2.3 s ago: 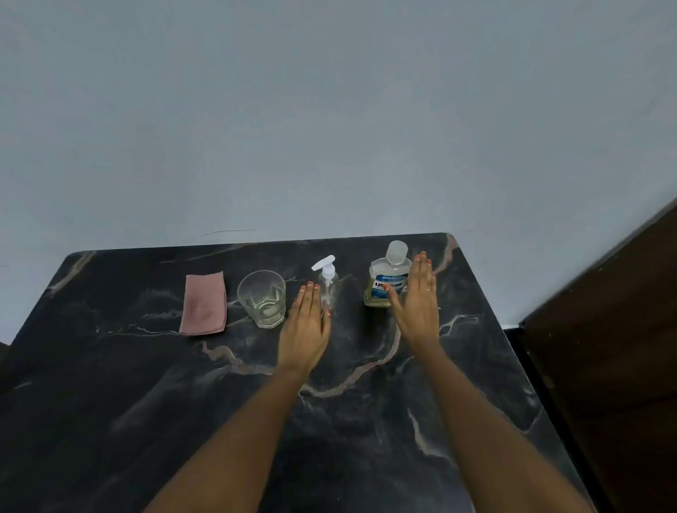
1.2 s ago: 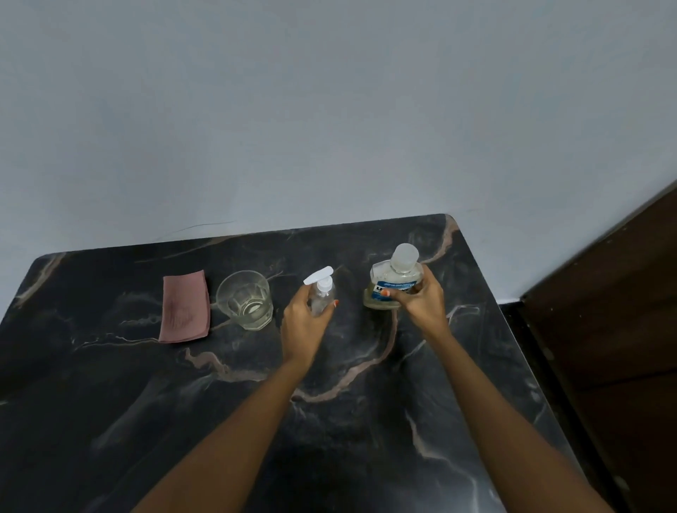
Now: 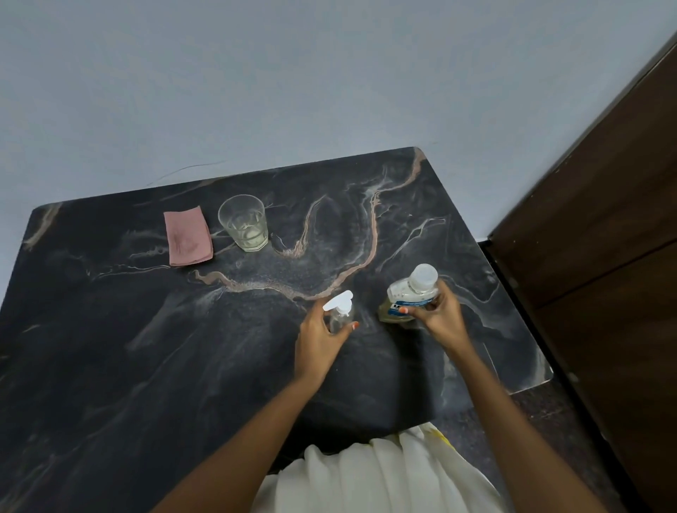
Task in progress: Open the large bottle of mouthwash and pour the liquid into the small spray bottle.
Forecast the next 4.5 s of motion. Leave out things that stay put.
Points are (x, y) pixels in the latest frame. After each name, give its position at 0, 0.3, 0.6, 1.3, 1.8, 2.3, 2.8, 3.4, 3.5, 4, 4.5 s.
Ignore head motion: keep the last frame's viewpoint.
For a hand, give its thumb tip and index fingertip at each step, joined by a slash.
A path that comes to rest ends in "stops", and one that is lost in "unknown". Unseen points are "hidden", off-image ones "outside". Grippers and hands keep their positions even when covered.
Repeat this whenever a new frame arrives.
translucent white mouthwash cap: (423, 277) (423, 280) (422, 277) (423, 276) (421, 279) (424, 277) (424, 277) (428, 274) (432, 275) (468, 281) (453, 314)
left hand: (358, 324)/(335, 297) (359, 327)/(334, 297) (351, 330)/(332, 294) (417, 306)/(403, 266) (406, 301)/(406, 278) (413, 304)/(408, 277) (412, 303)/(408, 276) (416, 305)/(409, 276) (415, 305)/(410, 277) (414, 307)/(408, 278) (412, 307)/(404, 275)
right hand: (401, 312)/(415, 285) (401, 314)/(417, 286) (405, 316)/(424, 273) (409, 275)/(417, 257) (412, 283)/(408, 262) (411, 283)/(416, 261) (414, 281)/(410, 262) (420, 280)/(415, 259) (425, 280)/(420, 260) (466, 284)/(479, 278) (447, 319)/(455, 301)

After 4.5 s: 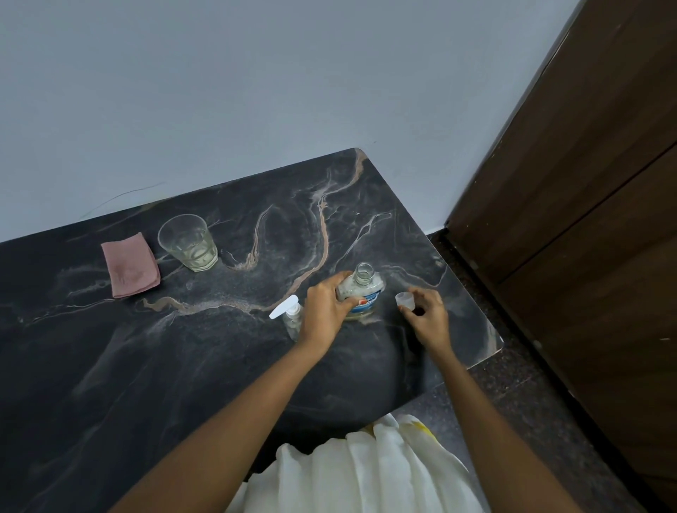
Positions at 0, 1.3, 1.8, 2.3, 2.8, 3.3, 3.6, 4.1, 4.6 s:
white pump nozzle with tube: (287, 308) (287, 308) (292, 306) (294, 306) (301, 307) (295, 303) (294, 302) (292, 307) (299, 306)
left hand: (362, 301)/(351, 271) (263, 275)/(256, 249) (294, 335)/(293, 303) (296, 325)/(295, 304) (292, 327)/(291, 300) stops
right hand: (401, 307)/(406, 290) (313, 329)/(318, 319) (289, 319)/(300, 299) (292, 315)/(300, 300) (283, 325)/(294, 294) (289, 322)/(293, 294) (287, 316)/(293, 297) stops

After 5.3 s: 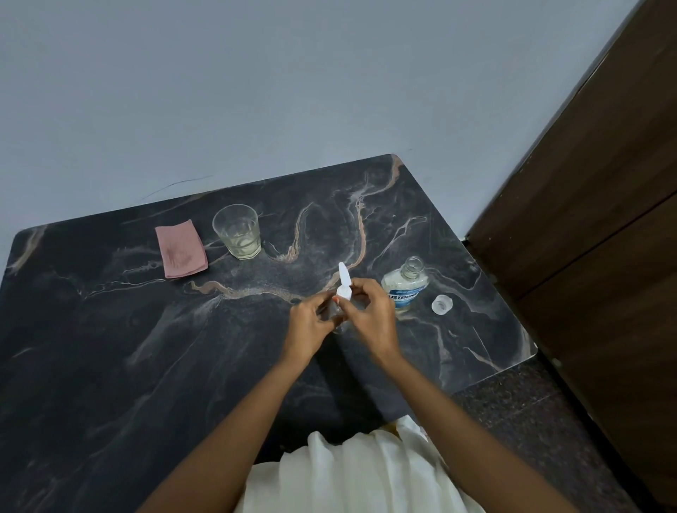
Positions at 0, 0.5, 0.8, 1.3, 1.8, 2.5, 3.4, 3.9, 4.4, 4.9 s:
large Listerine mouthwash bottle: (404, 286) (404, 286) (404, 286) (404, 286) (404, 286) (404, 286) (406, 284) (406, 275) (410, 217) (404, 200)
small clear spray bottle: (338, 320) (338, 309) (339, 311) (340, 310) (341, 310) (343, 309) (343, 308) (341, 296) (349, 254) (338, 248)
white pump nozzle with tube: (344, 286) (382, 260) (426, 251) (487, 298) (457, 322) stops
left hand: (346, 314)/(338, 289) (347, 318)/(335, 291) (344, 319)/(333, 292) (346, 320)/(334, 290) (346, 319)/(334, 291) (347, 320)/(340, 289) (352, 321)/(342, 294) (349, 302)/(341, 273) (366, 260)/(352, 221) (359, 258)/(335, 212)
right hand: (337, 299)/(343, 283) (372, 265)/(384, 250) (422, 252)/(436, 239) (486, 293)/(508, 288) (461, 316)/(474, 312) (465, 312)/(476, 310) (390, 306)/(396, 281) (389, 296)/(397, 271) (385, 243)/(403, 207) (390, 215)/(393, 183)

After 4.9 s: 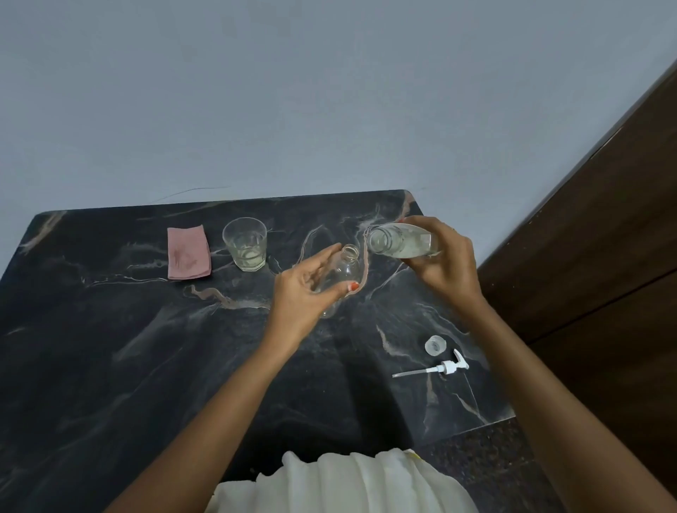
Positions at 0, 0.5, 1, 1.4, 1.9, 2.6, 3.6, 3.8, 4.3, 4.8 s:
large Listerine mouthwash bottle: (407, 241) (402, 235) (405, 232) (407, 231) (408, 229) (411, 224) (413, 221) stops
right hand: (394, 251)/(400, 221) (398, 244)/(399, 213) (400, 239)/(399, 209) (402, 237)/(399, 209) (403, 232)/(402, 206) (406, 230)/(404, 201) (407, 229)/(405, 197) stops

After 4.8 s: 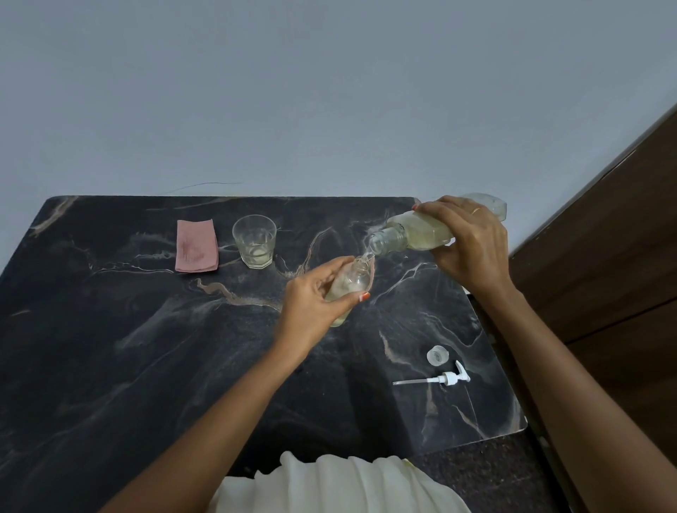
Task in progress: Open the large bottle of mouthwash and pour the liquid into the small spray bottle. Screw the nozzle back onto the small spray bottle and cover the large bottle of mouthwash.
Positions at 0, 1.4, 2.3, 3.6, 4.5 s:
large Listerine mouthwash bottle: (429, 227) (431, 232) (417, 276) (420, 305) (410, 312)
small clear spray bottle: (348, 287) (352, 287) (356, 307) (353, 332) (353, 333)
left hand: (365, 298)/(354, 253) (371, 296)/(361, 255) (374, 316)/(365, 282) (365, 346)/(359, 320) (364, 347)/(359, 319)
right hand: (424, 234)/(423, 204) (424, 238)/(423, 210) (386, 296)/(408, 267) (392, 332)/(406, 298) (458, 368)/(464, 376)

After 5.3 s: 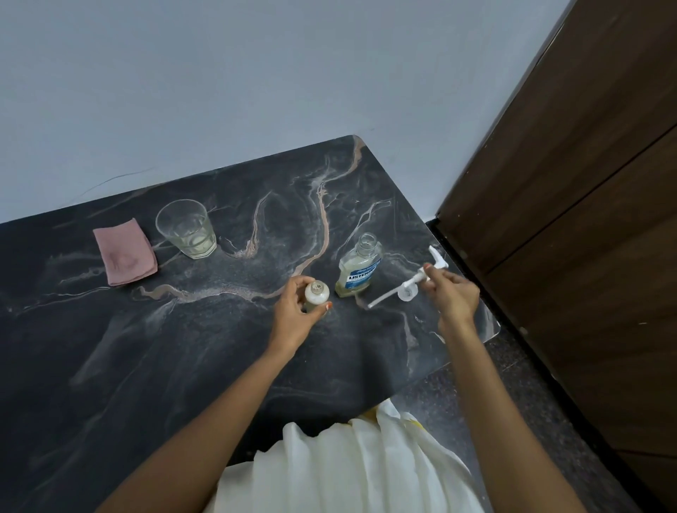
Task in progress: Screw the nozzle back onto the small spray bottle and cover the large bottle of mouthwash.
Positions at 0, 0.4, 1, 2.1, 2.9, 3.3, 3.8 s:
white pump nozzle with tube: (420, 275) (372, 228) (320, 264) (312, 279) (318, 280) (319, 283) (316, 286)
right hand: (424, 266)/(427, 276) (378, 219)/(388, 222) (325, 270)/(328, 256) (314, 293)/(314, 278) (312, 293)/(316, 280) (316, 295)/(318, 279) (319, 297)/(315, 276)

